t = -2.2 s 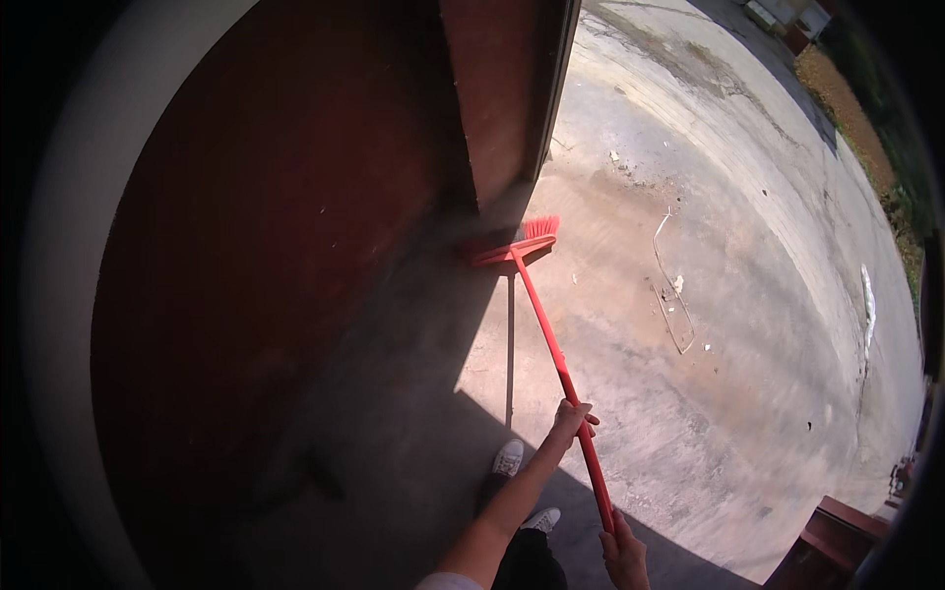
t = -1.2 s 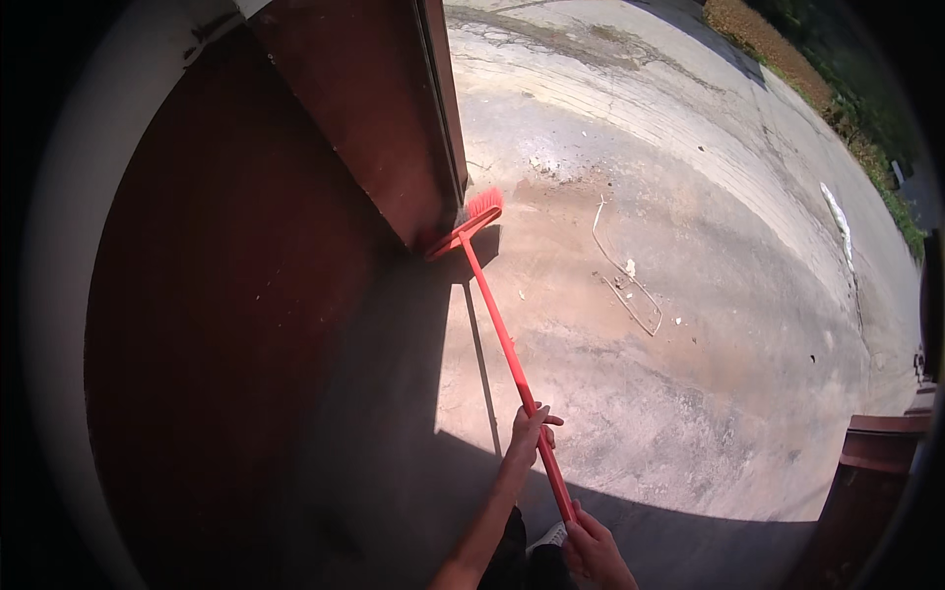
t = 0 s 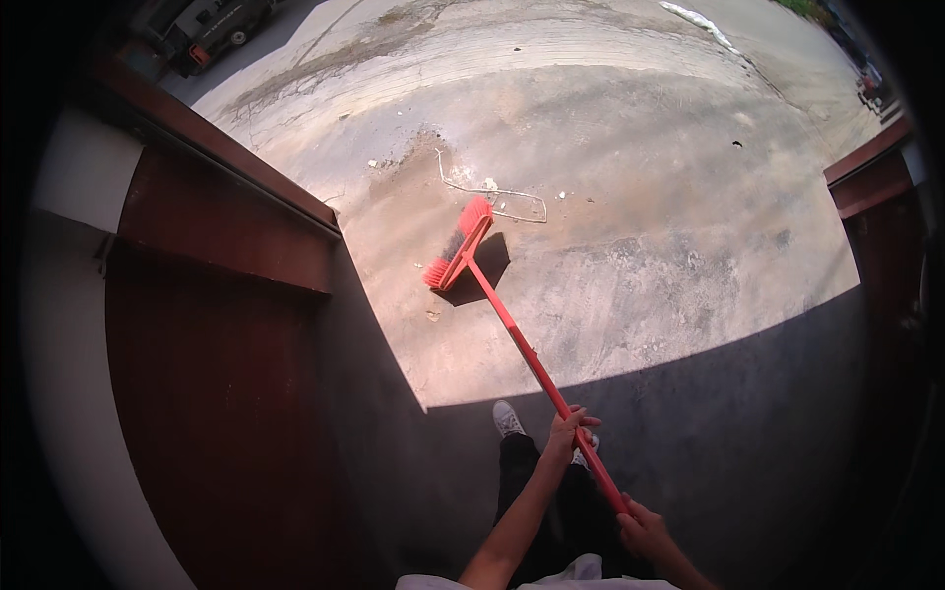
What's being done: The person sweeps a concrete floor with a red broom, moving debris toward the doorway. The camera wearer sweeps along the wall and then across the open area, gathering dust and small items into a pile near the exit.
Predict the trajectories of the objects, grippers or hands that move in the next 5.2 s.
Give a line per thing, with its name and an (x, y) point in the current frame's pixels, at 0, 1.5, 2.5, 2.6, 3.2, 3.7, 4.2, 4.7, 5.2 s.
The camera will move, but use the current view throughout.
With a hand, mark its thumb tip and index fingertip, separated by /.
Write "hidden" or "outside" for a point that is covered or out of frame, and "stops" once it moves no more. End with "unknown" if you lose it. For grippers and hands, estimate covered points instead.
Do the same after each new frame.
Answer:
red long-handled broom: (520, 339) (476, 343) (523, 385) (519, 363) (642, 454) (674, 404) (712, 461) (767, 348) (787, 338)
left hand: (582, 411)/(579, 411) (531, 412)/(528, 413) (571, 449)/(575, 460) (557, 416)/(559, 426) (657, 525)/(652, 527) (664, 460)/(658, 463) (682, 527)/(680, 528) (759, 409)/(755, 413) (783, 385)/(777, 387)
right hand: (622, 519)/(625, 498) (576, 514)/(572, 496) (608, 542)/(600, 534) (596, 515)/(591, 503) outside (688, 557)/(689, 547) outside/(692, 589) (773, 486)/(769, 480) (806, 444)/(799, 441)

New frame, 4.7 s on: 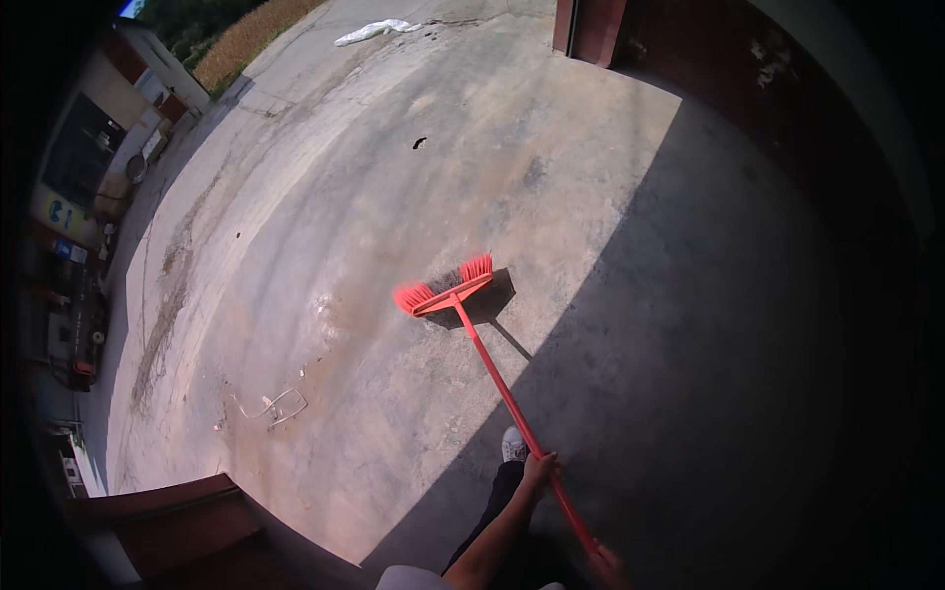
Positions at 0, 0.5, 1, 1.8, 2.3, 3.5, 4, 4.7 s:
red long-handled broom: (503, 394) (537, 347) (617, 330) (665, 238) (613, 125) (649, 42) (642, 43) (594, 10)
left hand: (556, 452)/(556, 456) (583, 393)/(579, 399) (682, 381)/(682, 386) (707, 277)/(706, 282) (630, 164)/(631, 171) (653, 80)/(655, 84) (658, 84)/(660, 87) (618, 43)/(620, 45)
right hand: (596, 556)/(595, 543) (626, 485)/(624, 473) (751, 441)/(745, 431) (793, 316)/(787, 317) (750, 175)/(737, 176) (748, 27)/(754, 33) (710, 4)/(718, 9) outside

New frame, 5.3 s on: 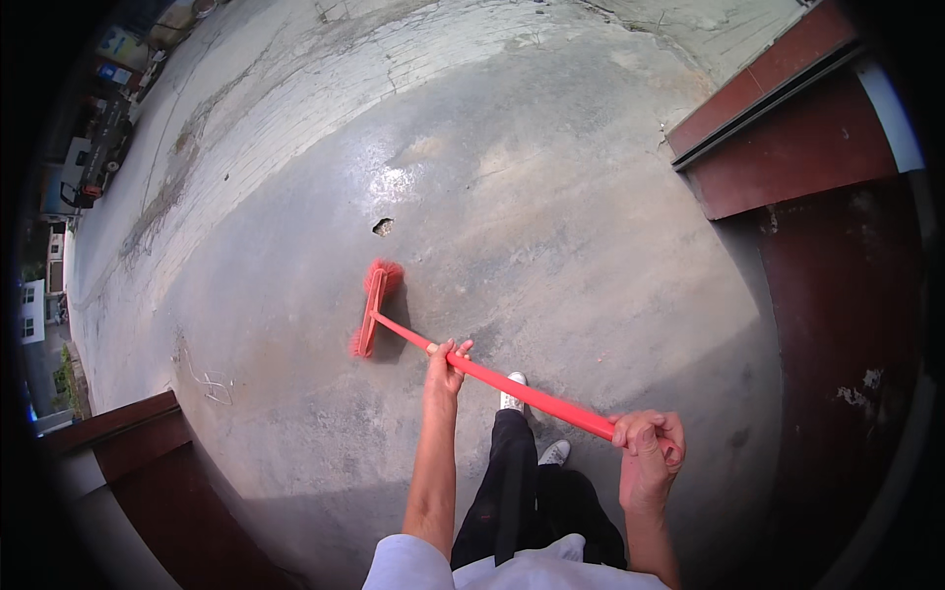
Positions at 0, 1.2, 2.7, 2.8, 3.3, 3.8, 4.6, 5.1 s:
red long-handled broom: (428, 347) (748, 207) (851, 242) (857, 267) (849, 247) (871, 269) (868, 270) (857, 279)
left hand: (450, 342)/(450, 344) (713, 248)/(713, 249) (807, 282)/(806, 290) (811, 302)/(809, 309) (817, 258)/(818, 262) (846, 298)/(847, 304) (841, 289)/(840, 295) (824, 296)/(825, 301)
right hand: (653, 429)/(653, 429) (903, 335)/(901, 326) unknown

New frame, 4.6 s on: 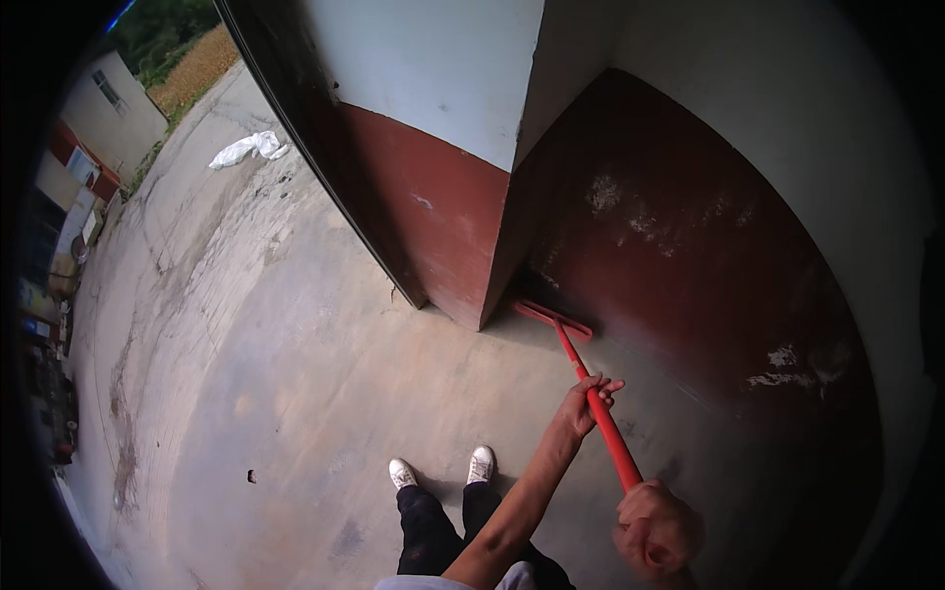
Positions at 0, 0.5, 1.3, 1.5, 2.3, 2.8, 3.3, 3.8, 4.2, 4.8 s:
red long-handled broom: (580, 370) (559, 402) (716, 360) (624, 377) (717, 444) (608, 435) (638, 427) (610, 465) (675, 549) (691, 584)
left hand: (596, 372)/(600, 378) (573, 396)/(578, 401) (754, 437)/(749, 424) (647, 384)/(644, 385) (765, 526)/(765, 535) (622, 435)/(622, 444) (691, 570)/(689, 575) (630, 497)/(622, 506) (646, 539)/(643, 545) outside
right hand: (616, 528)/(625, 525) (656, 519)/(678, 495) outside outside unknown

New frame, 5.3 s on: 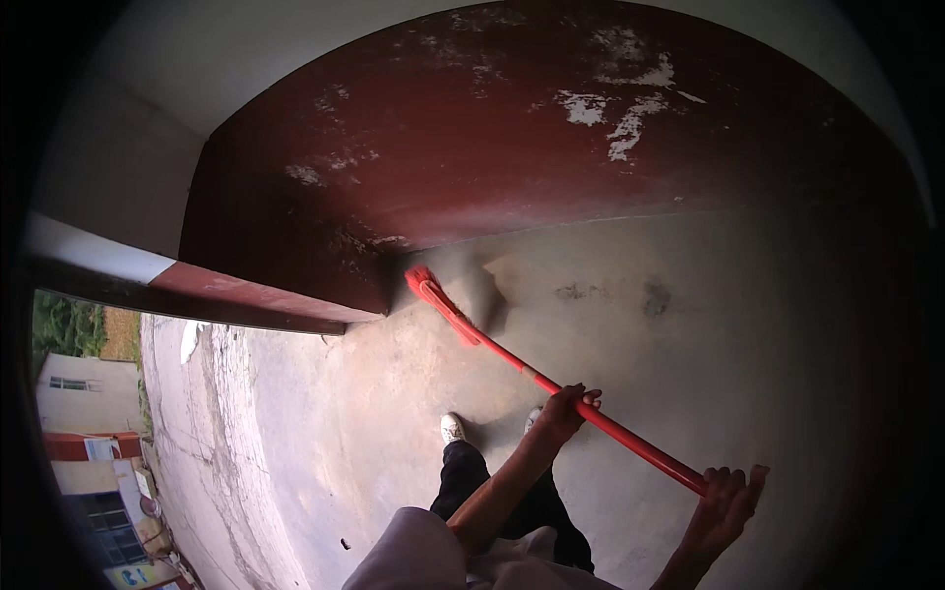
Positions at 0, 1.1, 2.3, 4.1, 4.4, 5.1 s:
red long-handled broom: (529, 372) (327, 382) (269, 404) (295, 431) (222, 359) (90, 257)
left hand: (583, 386)/(581, 392) (394, 355)/(401, 356) (312, 370)/(315, 369) (305, 407)/(311, 402) (278, 390)/(286, 373) (109, 311)/(105, 300)
right hand: (749, 480)/(750, 464) (278, 440)/(273, 400) (249, 426)/(232, 402) (528, 273)/(524, 250) (638, 351)/(646, 347) (443, 410)/(452, 396)

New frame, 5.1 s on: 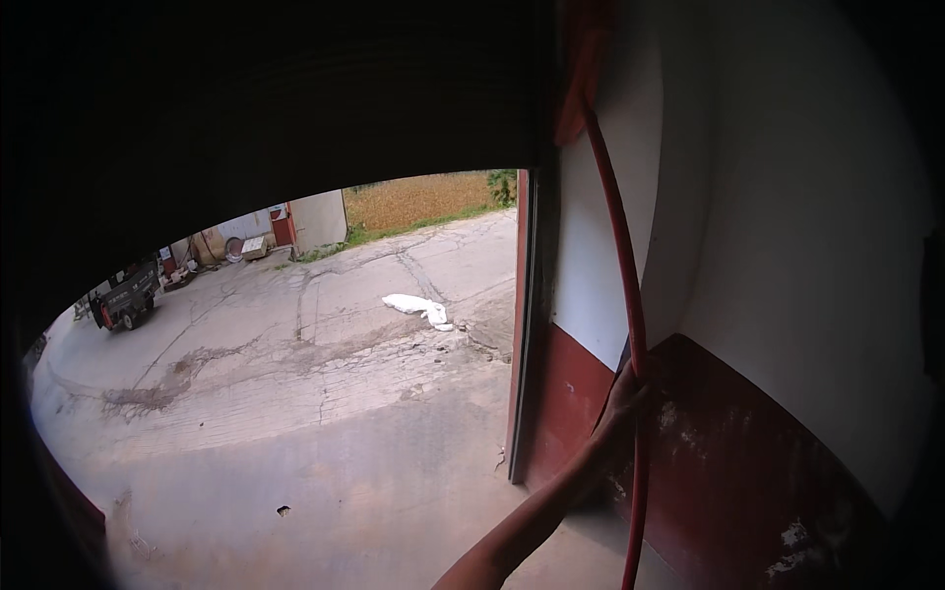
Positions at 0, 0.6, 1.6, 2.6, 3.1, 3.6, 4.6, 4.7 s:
red long-handled broom: (632, 295) (564, 527) (449, 360) (430, 282) (212, 338) (92, 315) (410, 91) (309, 153)
left hand: (659, 380)/(656, 365) (590, 557)/(585, 559) (507, 459)/(517, 446) (493, 424)/(499, 410) (276, 480)/(286, 467) (184, 507)/(187, 489) (456, 230)/(471, 224) (370, 252)/(397, 245)
right hand: outside outside outside outside outside outside outside/(405, 564) outside/(380, 550)

